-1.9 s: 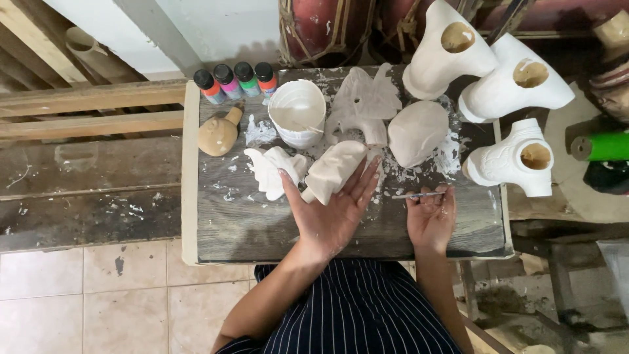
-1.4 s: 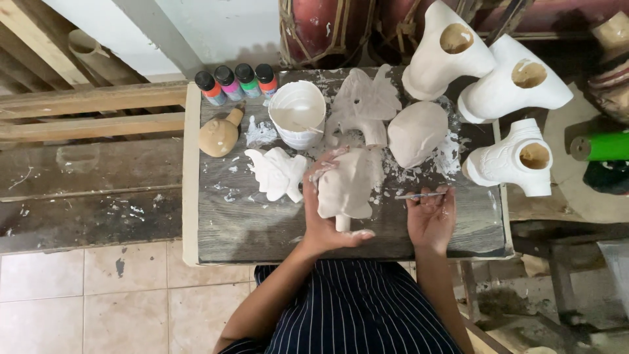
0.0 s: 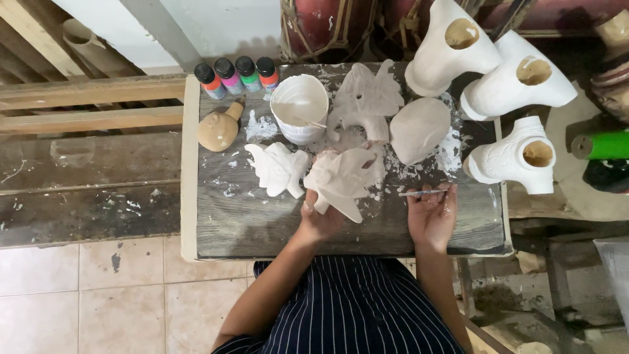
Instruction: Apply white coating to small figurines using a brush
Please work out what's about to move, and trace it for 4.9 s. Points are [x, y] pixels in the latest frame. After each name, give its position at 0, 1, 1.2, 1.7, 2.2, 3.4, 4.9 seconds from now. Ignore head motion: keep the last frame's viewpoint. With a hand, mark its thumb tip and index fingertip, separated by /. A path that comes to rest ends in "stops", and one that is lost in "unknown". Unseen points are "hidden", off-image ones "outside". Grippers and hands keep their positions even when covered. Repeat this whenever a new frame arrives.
white puppet head figurine: [339, 181] [353, 205] [359, 209] [355, 184] [355, 183] [350, 187] [353, 179]
left hand: [312, 190]/[330, 157] [359, 273]/[321, 168] [372, 276]/[326, 168] [386, 224]/[351, 146] [377, 218]/[346, 149] [377, 225]/[340, 150] [375, 208]/[342, 146]
right hand: [455, 188]/[443, 188] [455, 190]/[443, 190] [455, 191]/[442, 192] [467, 189]/[452, 192] [476, 188]/[462, 192] [484, 185]/[466, 188] [493, 184]/[473, 189]

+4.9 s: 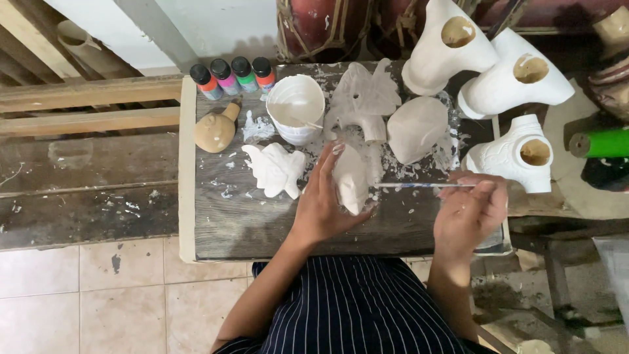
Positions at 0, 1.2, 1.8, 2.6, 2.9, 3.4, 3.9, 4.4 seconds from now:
white puppet head figurine: [351, 179] [362, 198] [358, 202] [339, 195] [331, 193] [323, 189] [333, 192] [344, 197]
thin blue and white paintbrush: [429, 185] [442, 186] [447, 178] [432, 194] [423, 194] [406, 211] [421, 209] [423, 194]
left hand: [373, 208]/[339, 147] [377, 213]/[350, 175] [380, 246]/[351, 161] [346, 242]/[313, 162] [347, 241]/[312, 158] [354, 240]/[313, 155] [364, 247]/[313, 151] [379, 241]/[342, 168]
right hand: [491, 184]/[471, 189] [519, 186]/[491, 189] [529, 183]/[504, 187] [506, 190]/[482, 193] [501, 194]/[473, 194] [480, 203]/[451, 206] [495, 200]/[467, 205] [488, 190]/[468, 196]

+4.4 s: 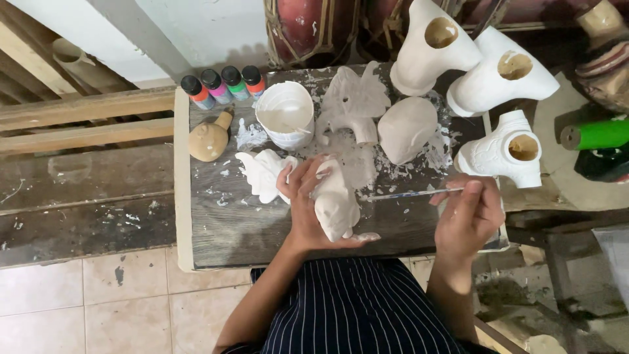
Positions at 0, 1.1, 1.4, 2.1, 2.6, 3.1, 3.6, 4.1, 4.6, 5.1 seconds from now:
white puppet head figurine: [335, 200] [340, 188] [342, 189] [338, 192] [339, 193] [342, 194] [345, 197] stops
thin blue and white paintbrush: [415, 194] [395, 106] [296, 88] [276, 101] [283, 102] [409, 148] [399, 175] [401, 178] [402, 175] [399, 171]
left hand: [372, 242]/[332, 171] [368, 211]/[332, 172] [365, 219]/[333, 171] [364, 230]/[327, 169] [364, 229]/[333, 170] [366, 231]/[331, 165] [367, 231]/[334, 166] [368, 228]/[335, 170] stops
right hand: [478, 187]/[459, 193] [462, 102]/[439, 103] [313, 62]/[308, 70] [269, 97]/[281, 106] [285, 90]/[283, 98] [473, 131]/[457, 137] [454, 160]/[435, 170] stops

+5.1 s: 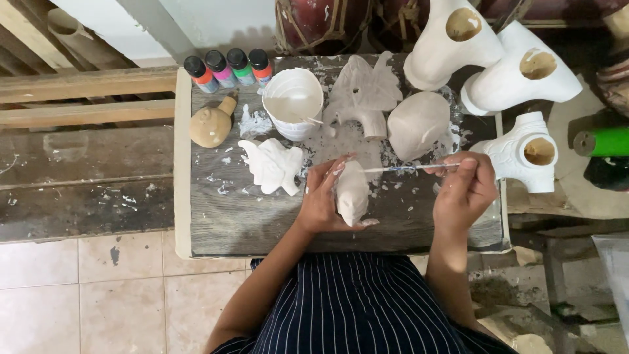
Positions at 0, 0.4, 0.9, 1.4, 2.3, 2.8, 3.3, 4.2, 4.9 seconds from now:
thin blue and white paintbrush: [408, 168] [413, 171] [409, 166] [403, 163] [399, 178] [397, 178] [405, 180] [414, 183] [407, 174]
right hand: [472, 163]/[451, 168] [474, 161]/[451, 166] [474, 162]/[450, 165] [466, 159]/[444, 165] [453, 168]/[431, 174] [455, 170]/[434, 174] [466, 169]/[443, 175] [473, 172]/[453, 177] [469, 169]/[449, 175]

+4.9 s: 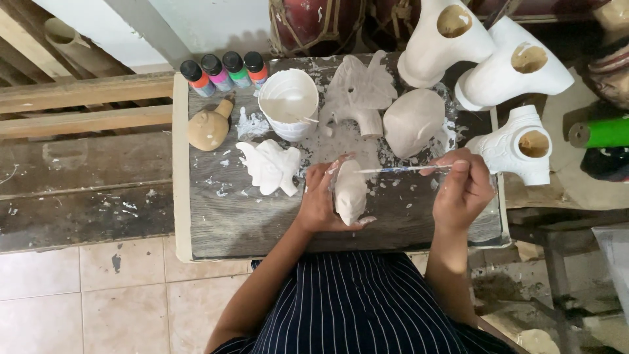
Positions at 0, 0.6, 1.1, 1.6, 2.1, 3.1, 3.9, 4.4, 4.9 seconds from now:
thin blue and white paintbrush: [404, 169] [415, 176] [412, 170] [408, 165] [405, 170] [394, 170] [402, 166] [394, 174] [408, 159]
left hand: [373, 222]/[340, 160] [371, 223]/[341, 159] [368, 222]/[340, 163] [368, 218]/[336, 157] [371, 215]/[331, 162] stops
right hand: [464, 162]/[445, 169] [475, 161]/[455, 169] [476, 158]/[455, 164] [472, 153]/[450, 159] [468, 154]/[447, 163] [454, 159]/[434, 163] [465, 158]/[441, 165] [450, 158]/[430, 167] [471, 151]/[447, 155]

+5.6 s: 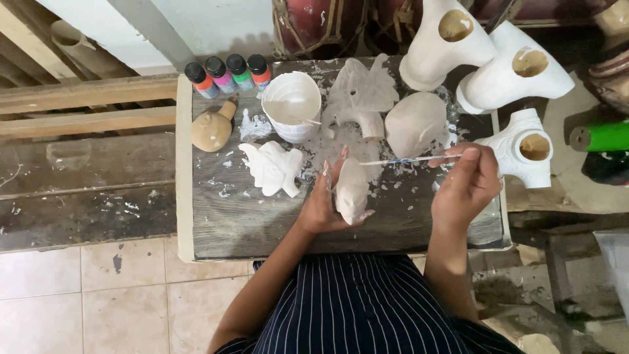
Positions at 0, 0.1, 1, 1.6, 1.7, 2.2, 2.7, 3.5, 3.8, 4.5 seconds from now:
thin blue and white paintbrush: [412, 159] [408, 167] [399, 153] [411, 163] [413, 167] [406, 171] [403, 177] [404, 168] [376, 102] [281, 100]
left hand: [373, 215]/[324, 160] [374, 215]/[325, 161] [374, 215]/[328, 162] [372, 215]/[323, 159] [372, 213]/[322, 157] [371, 211]/[322, 153] [366, 212]/[310, 146] [371, 205]/[318, 147] [366, 206]/[324, 146] [363, 202]/[310, 155]
right hand: [475, 152]/[454, 157] [471, 155]/[450, 161] [460, 143]/[440, 151] [473, 153]/[453, 159] [478, 157]/[457, 164] [471, 164]/[450, 170] [463, 168]/[444, 177] [470, 157]/[448, 163] [437, 85]/[419, 89] [278, 97]/[280, 106]

